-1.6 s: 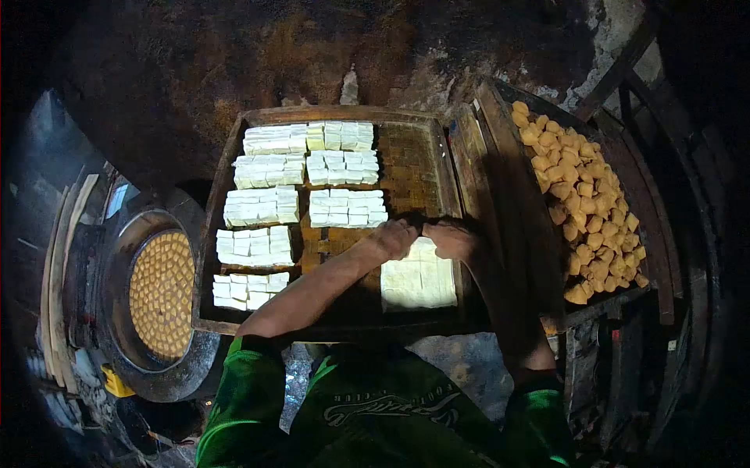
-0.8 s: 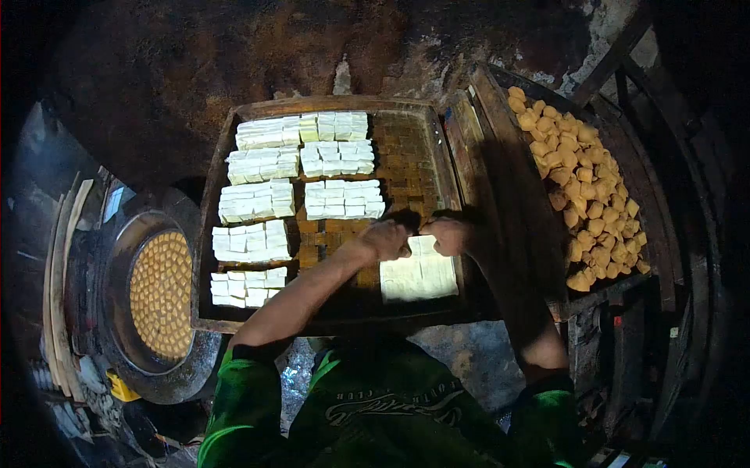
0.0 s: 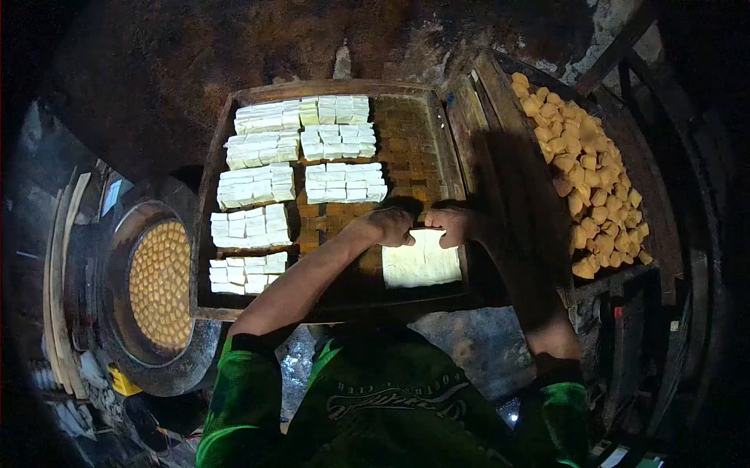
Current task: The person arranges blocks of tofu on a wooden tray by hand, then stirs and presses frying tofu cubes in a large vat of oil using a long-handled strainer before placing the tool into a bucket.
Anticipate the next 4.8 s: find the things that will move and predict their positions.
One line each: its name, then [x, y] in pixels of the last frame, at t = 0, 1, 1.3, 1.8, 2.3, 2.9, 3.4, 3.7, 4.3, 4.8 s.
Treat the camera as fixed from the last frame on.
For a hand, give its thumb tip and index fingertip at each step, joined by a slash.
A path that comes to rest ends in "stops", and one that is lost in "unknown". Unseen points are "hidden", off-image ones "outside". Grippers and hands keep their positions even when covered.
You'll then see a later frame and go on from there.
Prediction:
stack of cut white tofu blocks: [421, 248] [418, 248] [420, 245] [419, 249] [419, 252] [418, 258] [419, 263] [415, 262] [373, 226] [366, 227]
left hand: [411, 243]/[407, 225] [411, 254]/[407, 230] [412, 250]/[407, 229] [414, 253]/[409, 234] [414, 241]/[406, 233] [420, 258]/[407, 247] [423, 283]/[414, 244] [415, 274]/[409, 236] [371, 244]/[366, 207] [359, 248]/[352, 204]
right hand: [445, 243]/[429, 227] [433, 251]/[428, 230] [442, 249]/[430, 231] [448, 251]/[431, 238] [441, 254]/[432, 242] [446, 264]/[431, 249] [441, 281]/[435, 259] [438, 270]/[425, 241] [383, 244]/[381, 207] [380, 248]/[380, 204]

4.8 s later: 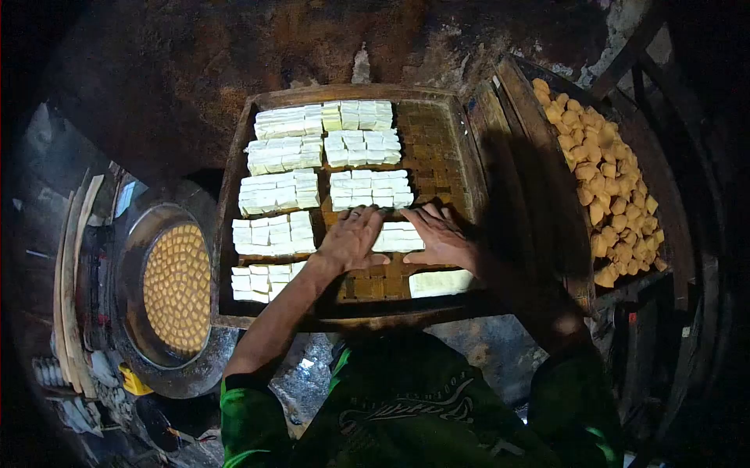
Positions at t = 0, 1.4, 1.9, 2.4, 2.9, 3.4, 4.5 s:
stack of cut white tofu blocks: [394, 236] [412, 232] [402, 234] stops
thin strip of white tofu blocks: [443, 283] [443, 283] [453, 284] [452, 270] [450, 281] [450, 288] [400, 270]
left hand: [387, 257]/[379, 213] [417, 247]/[409, 217] [437, 292]/[444, 273] [438, 279]/[439, 261] [443, 286]/[443, 262] [440, 296]/[445, 269] [386, 278]/[386, 261]
right hand: [408, 257]/[409, 213] [428, 252]/[426, 212] [475, 278]/[470, 265] [476, 280]/[474, 258] [469, 282]/[467, 260] [466, 291]/[459, 268] [423, 274]/[418, 259]

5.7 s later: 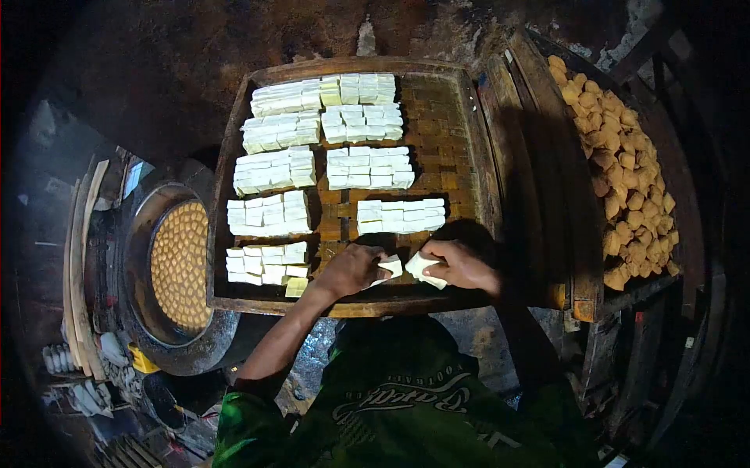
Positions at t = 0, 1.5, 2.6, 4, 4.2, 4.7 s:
thin strip of white tofu blocks: [408, 268] [429, 255] [417, 234] [418, 234] [418, 234] [405, 234]
left hand: [391, 275]/[384, 260] [420, 258]/[423, 245] [375, 234]/[371, 223] [340, 260]/[354, 244] [360, 252]/[360, 233] [366, 247]/[367, 221]
right hand: [426, 272]/[425, 260] [444, 258]/[446, 237] [430, 252]/[428, 245] [387, 274]/[385, 259] [394, 254]/[390, 241] [395, 242]/[393, 227]

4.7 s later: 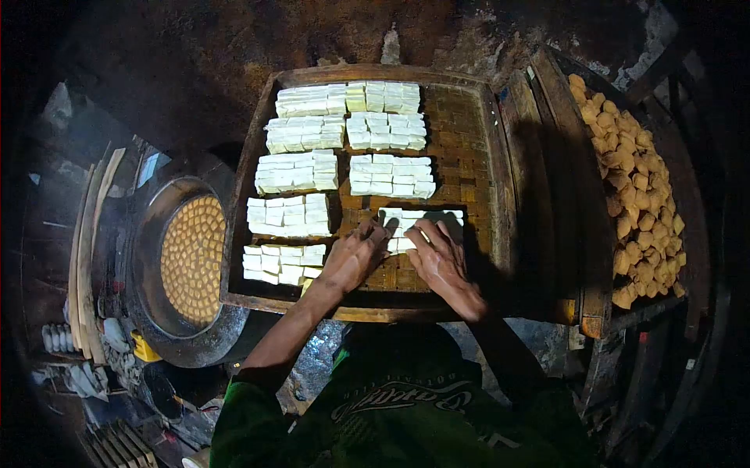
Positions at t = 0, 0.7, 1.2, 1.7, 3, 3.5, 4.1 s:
thin strip of white tofu blocks: [425, 243] [408, 243] [421, 244] [433, 243] hidden hidden hidden
long-handled wire strainer: [182, 401] [182, 401] [182, 401] [182, 401] [182, 401] [182, 401] [139, 354]
left hand: [386, 253]/[388, 229] [395, 251]/[391, 205] [414, 259]/[406, 200] [427, 257]/[420, 201] outside outside outside
right hand: [414, 251]/[413, 236] [410, 253]/[410, 205] [428, 256]/[431, 199] [447, 255]/[450, 197] [260, 395]/[247, 387] [184, 406]/[185, 399] [168, 382]/[168, 378]

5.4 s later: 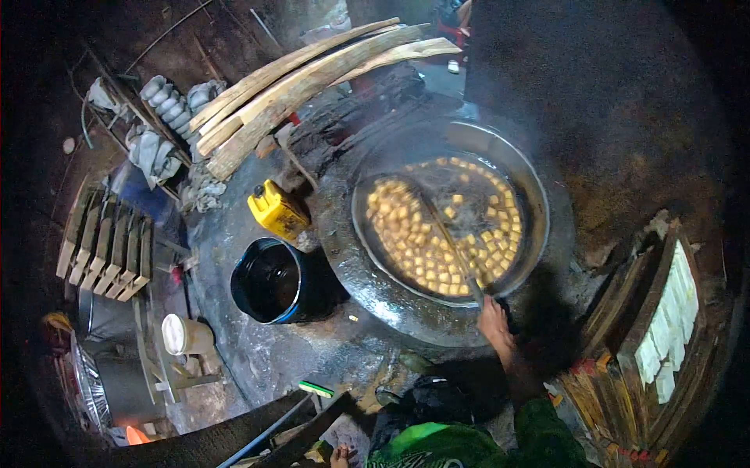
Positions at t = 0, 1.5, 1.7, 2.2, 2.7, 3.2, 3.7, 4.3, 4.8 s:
long-handled wire strainer: [441, 228] [465, 248] [467, 217] [479, 210] [528, 211] [494, 263] [442, 257] [477, 233] [517, 234]
left hand: [344, 445]/[350, 441] [358, 459]/[365, 456] [361, 462]/[367, 462] [353, 438]/[354, 434] [351, 441]/[351, 438] [359, 447]/[366, 443] [354, 452]/[352, 447] [365, 451]/[371, 447] [363, 439]/[362, 436]
right hand: [485, 313]/[487, 300] [459, 278]/[461, 284] [468, 268]/[470, 271] [522, 281]/[527, 261] [544, 255]/[548, 250] [530, 304]/[530, 307] [447, 294]/[450, 299] [501, 276]/[505, 271] [535, 276]/[539, 257]

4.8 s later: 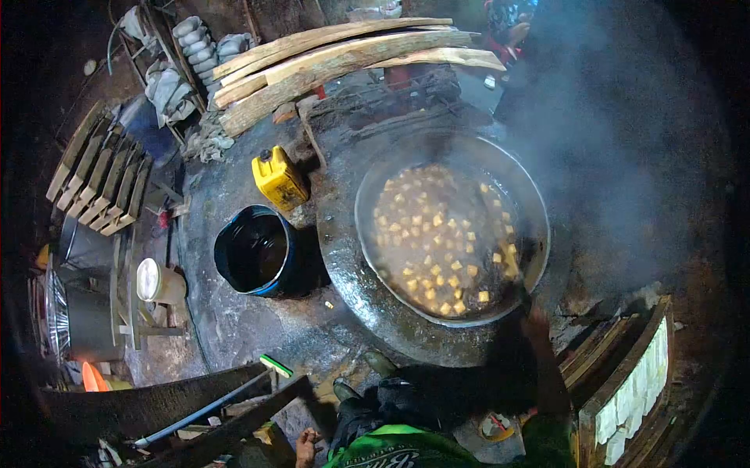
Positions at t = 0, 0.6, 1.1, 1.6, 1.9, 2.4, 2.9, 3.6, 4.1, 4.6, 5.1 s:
long-handled wire strainer: [516, 269] [488, 258] [526, 239] [487, 276] [481, 264] [458, 234] [472, 216] [472, 274] [455, 308] [438, 294] [445, 264]
left hand: [315, 432]/[314, 429] [314, 441]/[319, 439] [304, 422]/[308, 423] [313, 438]/[317, 440] [306, 426]/[309, 426] [309, 445]/[311, 445] [305, 427]/[306, 427] [310, 431]/[311, 433] [305, 403]/[308, 401] [308, 441]/[311, 442] [294, 416]/[295, 412]
right hand: [523, 315]/[532, 298] [497, 301]/[505, 290] [530, 302]/[539, 283] [513, 351]/[517, 341] [520, 357]/[521, 343] [468, 272]/[476, 261] [508, 297]/[515, 268] [526, 353]/[526, 327] [463, 376]/[456, 378] [438, 367]/[438, 367] [426, 332]/[427, 331]

